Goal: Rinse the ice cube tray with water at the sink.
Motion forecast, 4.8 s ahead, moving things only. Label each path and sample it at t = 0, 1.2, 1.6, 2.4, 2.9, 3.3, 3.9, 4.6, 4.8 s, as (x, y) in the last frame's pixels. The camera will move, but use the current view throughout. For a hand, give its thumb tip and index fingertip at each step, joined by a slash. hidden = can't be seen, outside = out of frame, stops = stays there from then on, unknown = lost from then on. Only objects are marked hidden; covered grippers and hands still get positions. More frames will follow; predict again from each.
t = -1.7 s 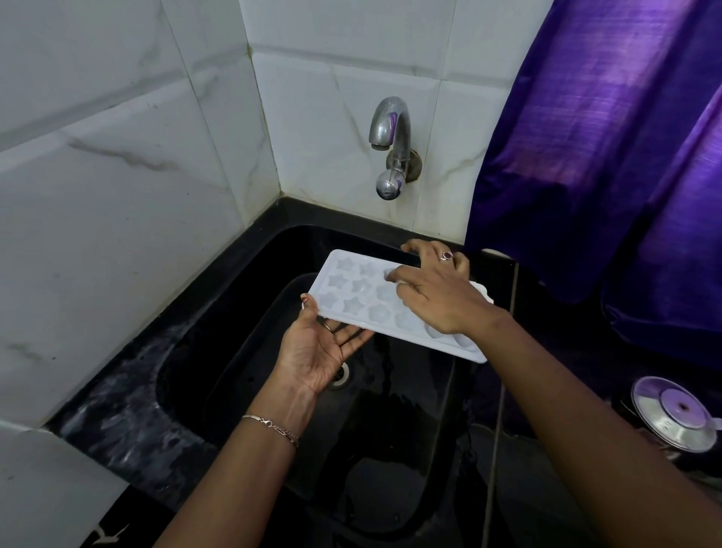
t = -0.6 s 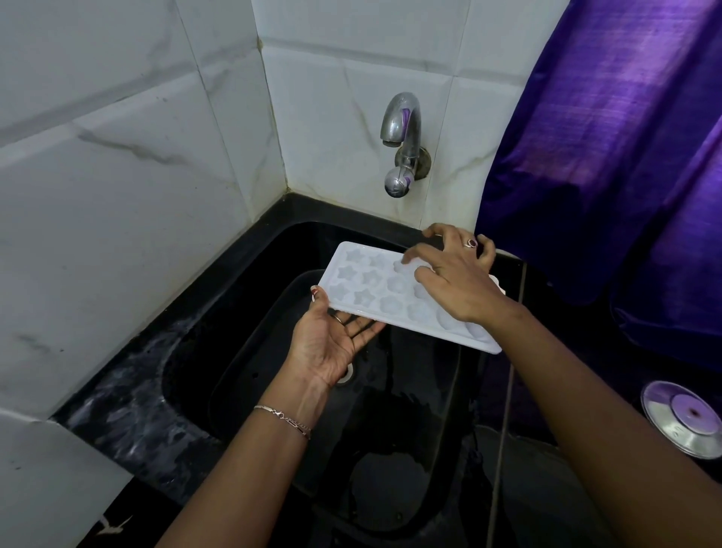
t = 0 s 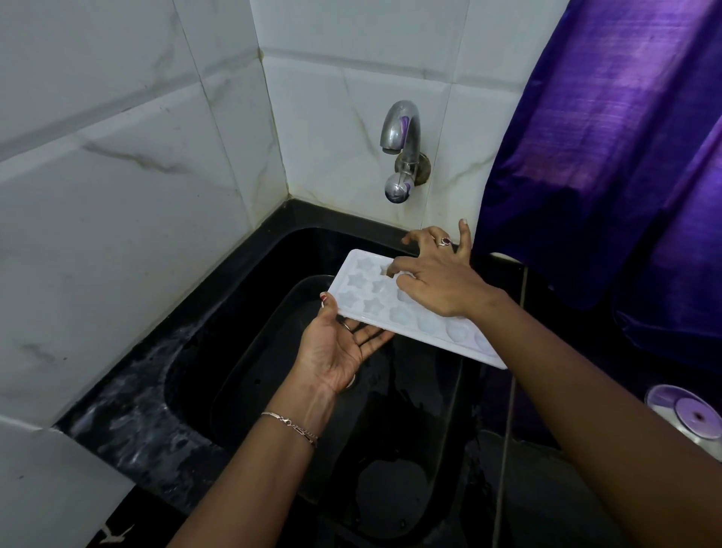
white ice cube tray: (415, 304) (413, 306) (416, 308) (412, 306) (399, 293) (401, 290) (398, 291) stops
left hand: (332, 291)/(365, 295) (329, 294)/(362, 297) (329, 293)/(365, 297) (326, 290)/(359, 295) (313, 286)/(346, 289) (312, 284)/(346, 286) (309, 284)/(342, 287) (315, 283)/(348, 287) (316, 285)/(349, 289)
right hand: (399, 268)/(384, 273) (379, 267)/(364, 267) (374, 271)/(361, 272) (367, 260)/(358, 271) (484, 274)/(445, 274) (471, 312)/(461, 302) (453, 334)/(459, 312) (427, 347)/(436, 301) (430, 346)/(441, 308)

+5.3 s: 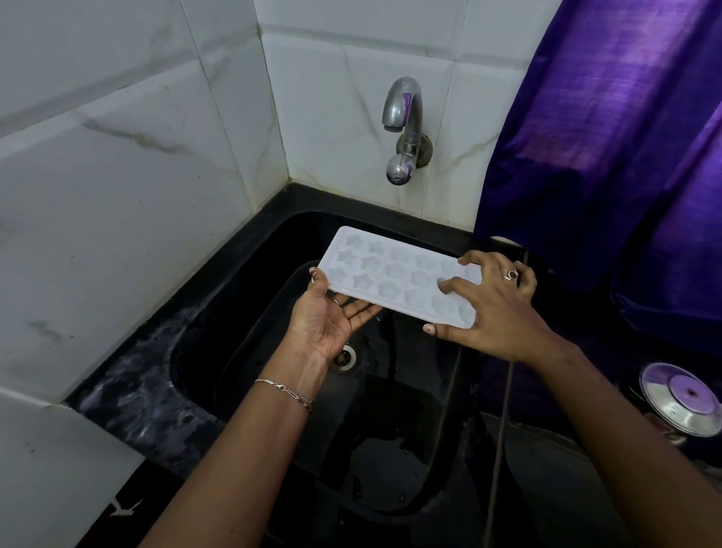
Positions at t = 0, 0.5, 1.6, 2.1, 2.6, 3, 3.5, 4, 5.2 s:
right hand: (432, 325)/(439, 289) (409, 327)/(413, 279) (398, 333)/(399, 268) (387, 327)/(393, 279) (383, 329)/(385, 280) (381, 326)/(386, 270) (366, 321)/(361, 269) (367, 318)/(362, 267) (350, 308)/(347, 258)

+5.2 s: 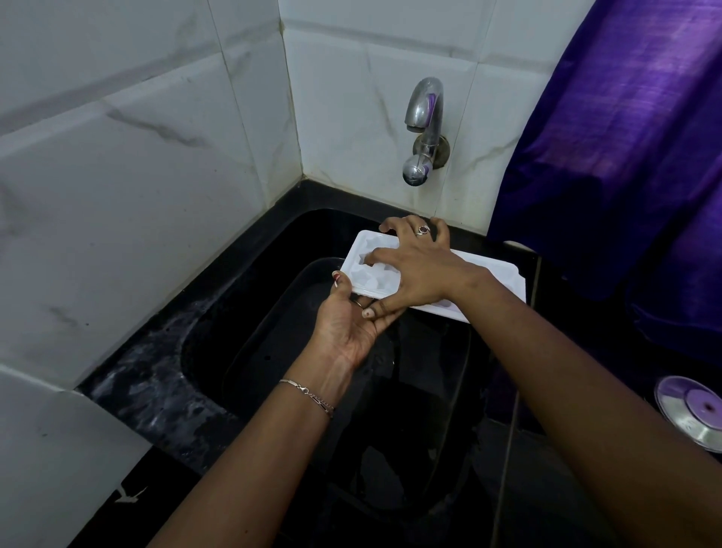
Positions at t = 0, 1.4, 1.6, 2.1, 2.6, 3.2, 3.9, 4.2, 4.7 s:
white ice cube tray: (432, 278) (414, 266) (414, 270) stops
left hand: (342, 267)/(376, 268) (329, 258)/(359, 261) (331, 260)/(359, 263) (330, 260)/(360, 263) (337, 263)/(365, 266) stops
right hand: (364, 307)/(362, 257) (473, 320)/(479, 302) (472, 327)/(474, 312) (469, 321)/(474, 310) (453, 323)/(454, 300) (453, 319)/(452, 307) (451, 318)/(447, 297) (430, 311)/(421, 301) (426, 308)/(420, 298)

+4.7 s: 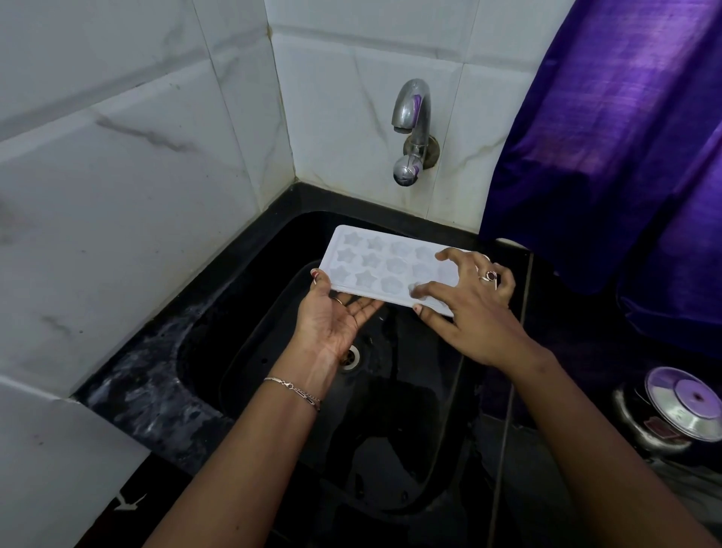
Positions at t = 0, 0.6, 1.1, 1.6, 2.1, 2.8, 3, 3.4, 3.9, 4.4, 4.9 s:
white ice cube tray: (406, 271) (413, 273) (413, 277) (418, 284) (419, 284) (429, 288) (430, 289) (428, 284) (434, 288) (429, 283) (426, 285)
left hand: (324, 266)/(353, 270) (329, 267)/(361, 271) (327, 268)/(359, 271) (330, 273)/(362, 277) (334, 273)/(364, 278) (338, 276)/(370, 278) (339, 276)/(371, 279) (336, 275)/(372, 277) (343, 276)/(376, 275) (336, 272)/(369, 272) (335, 275)/(366, 275)
right hand: (418, 306)/(412, 297) (399, 301)/(398, 289) (398, 308)/(399, 295) (400, 312)/(404, 303) (395, 320)/(395, 288) (380, 305)/(380, 296) (382, 306)/(379, 296) (374, 301)/(375, 275) (360, 294)/(358, 283) (354, 292)/(357, 283) (349, 295)/(348, 286)

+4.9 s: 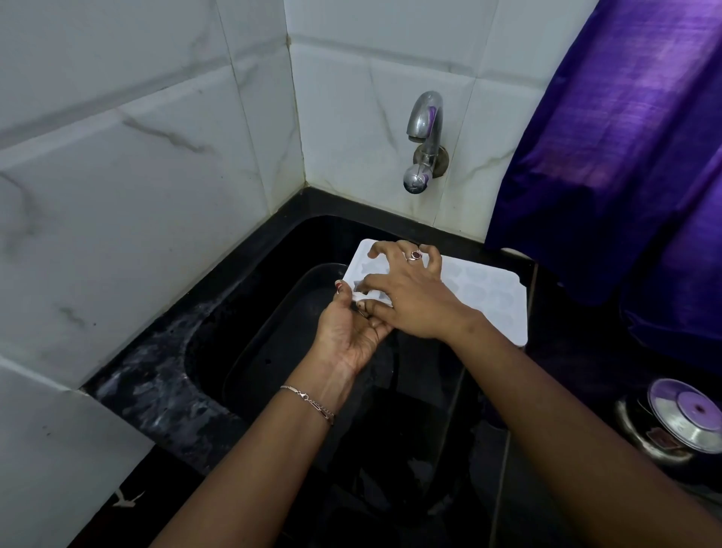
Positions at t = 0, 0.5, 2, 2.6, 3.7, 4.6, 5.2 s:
white ice cube tray: (434, 290) (374, 292) (355, 272) (365, 256) (380, 274) (373, 318) (372, 314)
left hand: (346, 278)/(376, 278) (297, 286)/(322, 287) (324, 241)/(338, 242) (340, 225)/(356, 224) (363, 272)/(378, 259) (337, 384)/(390, 360) (336, 377)/(388, 354)
right hand: (359, 297)/(358, 289) (465, 250)/(462, 253) (392, 263)/(378, 245) (403, 253)/(395, 240) (412, 277)/(407, 256) (420, 344)/(415, 322) (423, 341)/(413, 317)

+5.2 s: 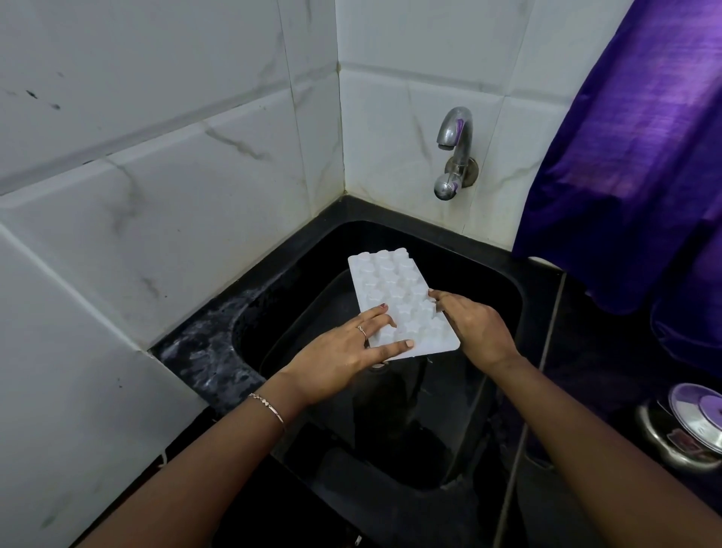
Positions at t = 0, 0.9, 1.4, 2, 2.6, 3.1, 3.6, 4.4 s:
white ice cube tray: (398, 302) (392, 286) (416, 257) (426, 258) (440, 259) (455, 275) (439, 306) (427, 276)
left hand: (362, 354)/(410, 333) (364, 337)/(411, 314) (409, 276)/(376, 231) (386, 228)/(400, 226) (399, 229)/(412, 229) (414, 240)/(429, 242) (405, 265)/(422, 269) (389, 245)/(402, 247)
right hand: (445, 332)/(436, 309) (443, 281)/(434, 283) (454, 271)/(443, 267) (454, 176)/(442, 189) (442, 172)/(446, 190) (446, 172)/(446, 191) (422, 249)/(440, 229) (403, 282)/(413, 244)

